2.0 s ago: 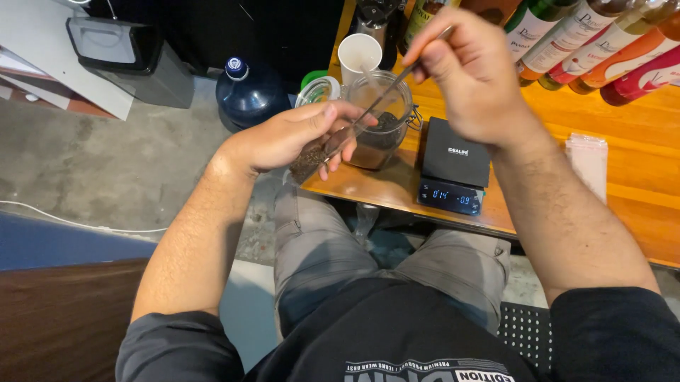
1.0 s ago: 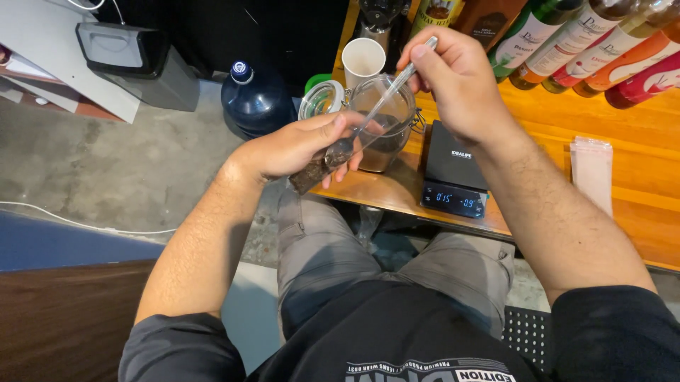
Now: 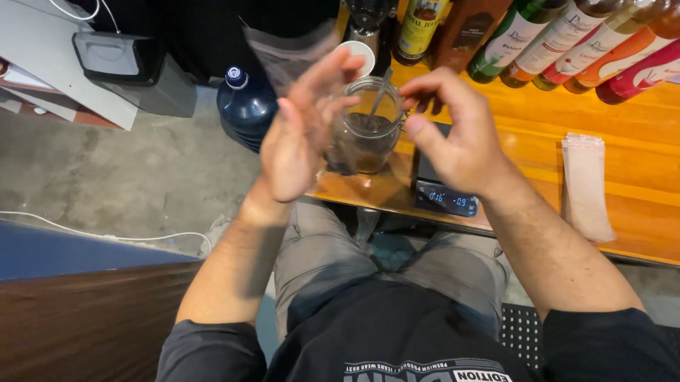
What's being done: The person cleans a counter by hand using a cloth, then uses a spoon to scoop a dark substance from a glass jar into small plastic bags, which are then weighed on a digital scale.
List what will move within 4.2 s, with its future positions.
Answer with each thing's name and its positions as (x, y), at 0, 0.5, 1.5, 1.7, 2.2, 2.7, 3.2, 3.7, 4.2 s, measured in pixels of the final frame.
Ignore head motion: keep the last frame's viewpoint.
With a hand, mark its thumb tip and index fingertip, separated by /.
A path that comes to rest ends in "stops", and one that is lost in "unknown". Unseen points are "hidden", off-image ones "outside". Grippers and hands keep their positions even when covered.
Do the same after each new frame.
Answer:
small clear plastic bag of dark grounds: (308, 95) (486, 144) (553, 172) (564, 155) (571, 157) (557, 163) (558, 161) (562, 164) (518, 179)
left hand: (284, 102)/(342, 55) (461, 149)/(469, 151) (482, 207)/(480, 168) (430, 235)/(430, 206) (329, 247)/(332, 233) (333, 246)/(336, 237) (334, 243)/(336, 239) (368, 242)/(375, 238) (460, 213)/(465, 213)
right hand: (409, 116)/(404, 94) (515, 123)/(507, 133) (578, 156)/(569, 166) (584, 157)/(576, 161) (577, 166)/(568, 164) (556, 172)/(555, 170) (553, 171)/(554, 165) (555, 175)/(555, 170) (509, 197)/(507, 185)

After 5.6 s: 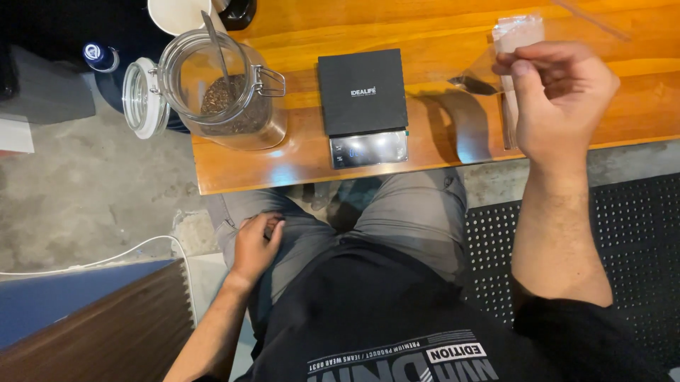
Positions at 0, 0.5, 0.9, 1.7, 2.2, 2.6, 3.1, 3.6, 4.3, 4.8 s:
small clear plastic bag of dark grounds: (510, 58) (503, 73) (461, 83) (391, 62) (391, 67) (380, 78) stops
right hand: (520, 60)/(520, 53) (529, 53)/(529, 53) (480, 88)/(477, 82) (384, 70)/(369, 56) (420, 46)/(421, 35) (488, 12)/(482, 2) (483, 39)/(488, 27) (484, 39)/(492, 28) (472, 48)/(486, 27) (474, 40)/(486, 37)

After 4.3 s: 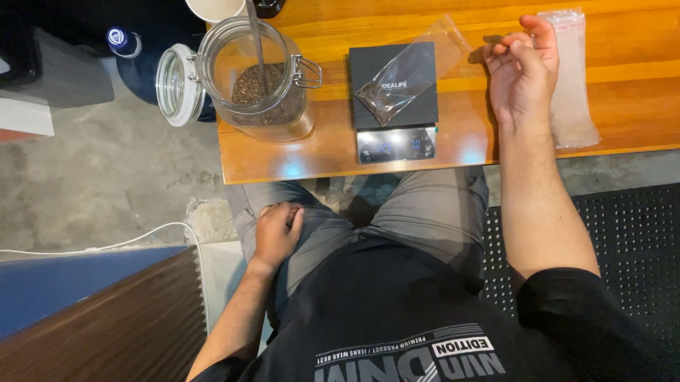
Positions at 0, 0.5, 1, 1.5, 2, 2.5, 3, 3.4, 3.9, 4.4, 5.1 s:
long metal spoon: (258, 44) (258, 44) (258, 44) (258, 44) (258, 44) (262, 44) (250, 66) (291, 54) (365, 84) (274, 149) (297, 160)
small clear plastic bag of dark grounds: (411, 73) (411, 73) (411, 73) (415, 67) (259, 194) (210, 186) (252, 149) (260, 162) (248, 136) (275, 150) (315, 177)
left hand: (301, 211)/(299, 214) (301, 211)/(299, 214) (291, 218)/(302, 208) (307, 226)/(316, 211) (302, 226)/(249, 159) (235, 210)/(263, 200) (258, 191)/(252, 197) (206, 179)/(187, 168) (192, 153)/(178, 141) (254, 188)/(239, 148) (279, 205)/(312, 204)
right hand: (510, 44)/(526, 23) (513, 36)/(525, 33) (483, 74)/(490, 60) (468, 42)/(461, 35) (277, 220)/(268, 218) (254, 25)/(254, 7) (237, 71)/(241, 73) (321, 31)/(310, 37) (422, 31)/(409, 48) (287, 140)/(283, 135) (300, 121)/(316, 124)

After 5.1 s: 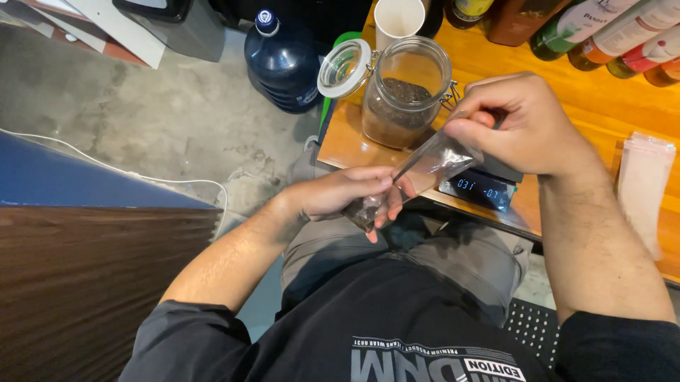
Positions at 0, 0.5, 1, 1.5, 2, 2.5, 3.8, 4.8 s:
long metal spoon: (421, 155) (418, 161) (424, 154) (441, 134) (410, 165) (417, 155) (440, 130) (437, 134)
small clear plastic bag of dark grounds: (414, 178) (410, 182) (412, 170) (406, 166) (401, 178) (401, 171) (398, 167) (395, 169)
left hand: (394, 184)/(412, 197) (393, 185)/(410, 198) (384, 181)/(405, 196) (377, 180)/(406, 191) (381, 175)/(403, 184) (377, 173)/(398, 181) (377, 173)/(405, 188) (368, 159)/(409, 189)
right hand: (444, 125)/(454, 133) (441, 145)/(449, 155) (466, 108)/(487, 125) (476, 93)/(482, 106) (431, 140)/(444, 151) (449, 115)/(451, 126) (484, 84)/(492, 100) (479, 87)/(488, 105)

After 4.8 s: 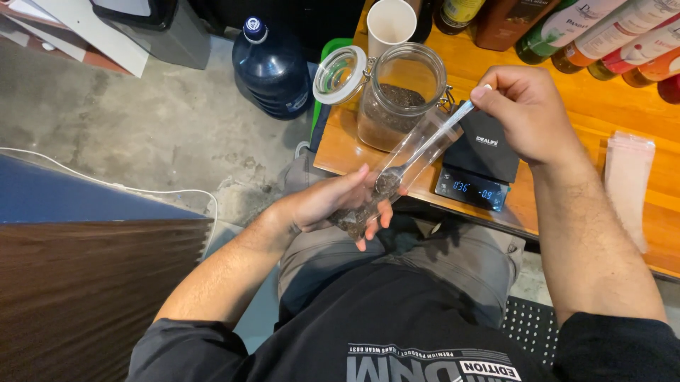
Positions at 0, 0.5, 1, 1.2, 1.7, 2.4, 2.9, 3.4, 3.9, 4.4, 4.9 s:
long metal spoon: (433, 139) (449, 125) (469, 43) (423, 72) stops
small clear plastic bag of dark grounds: (395, 175) (390, 172) (338, 179) (342, 179) (537, 193) (578, 193) (571, 191) (635, 167) (614, 162) (621, 183) (502, 215)
left hand: (369, 166)/(409, 194) (367, 171)/(401, 192) (321, 192)/(362, 191) (329, 191)/(367, 182) (458, 233)/(466, 224) (400, 204)/(410, 171) (277, 153)/(275, 138) (244, 245)/(249, 233) (279, 202)/(284, 211) (380, 218)/(387, 208) (474, 230)/(472, 224)
right hand: (473, 92)/(482, 109) (493, 79)/(499, 91) outside/(541, 24) (503, 37)/(488, 51) (553, 188)/(548, 197) (589, 196)/(586, 203) (580, 195)/(576, 203) (657, 165)/(659, 164) (631, 162)/(630, 157) (632, 175)/(628, 170) (519, 205)/(510, 201)

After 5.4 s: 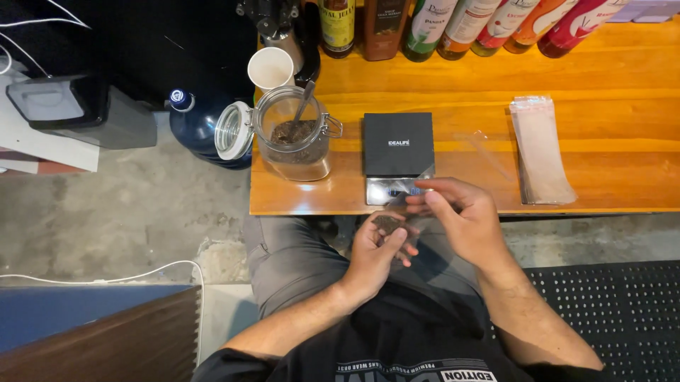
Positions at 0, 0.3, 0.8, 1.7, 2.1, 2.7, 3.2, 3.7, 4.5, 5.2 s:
small clear plastic bag of dark grounds: (430, 191) (500, 166) (513, 141) (435, 134) (425, 127) (435, 130) (435, 130) (435, 130) (440, 120) (493, 132)
left hand: (401, 228)/(402, 218) (418, 248)/(419, 219) (342, 241)/(345, 236) (331, 234)/(332, 231) (330, 234)/(332, 230) (330, 234)/(332, 231) (329, 234)/(329, 237) (329, 234)/(329, 237) (331, 239)/(331, 232) (368, 245)/(371, 239)
right hand: (429, 193)/(415, 184) (472, 161)/(469, 155) (519, 136)/(512, 132) (442, 129)/(443, 129) (427, 134)/(426, 133) (555, 121)/(557, 116) (551, 121)/(555, 125) (545, 122)/(548, 126) (468, 116)/(469, 101) (493, 135)/(496, 133)

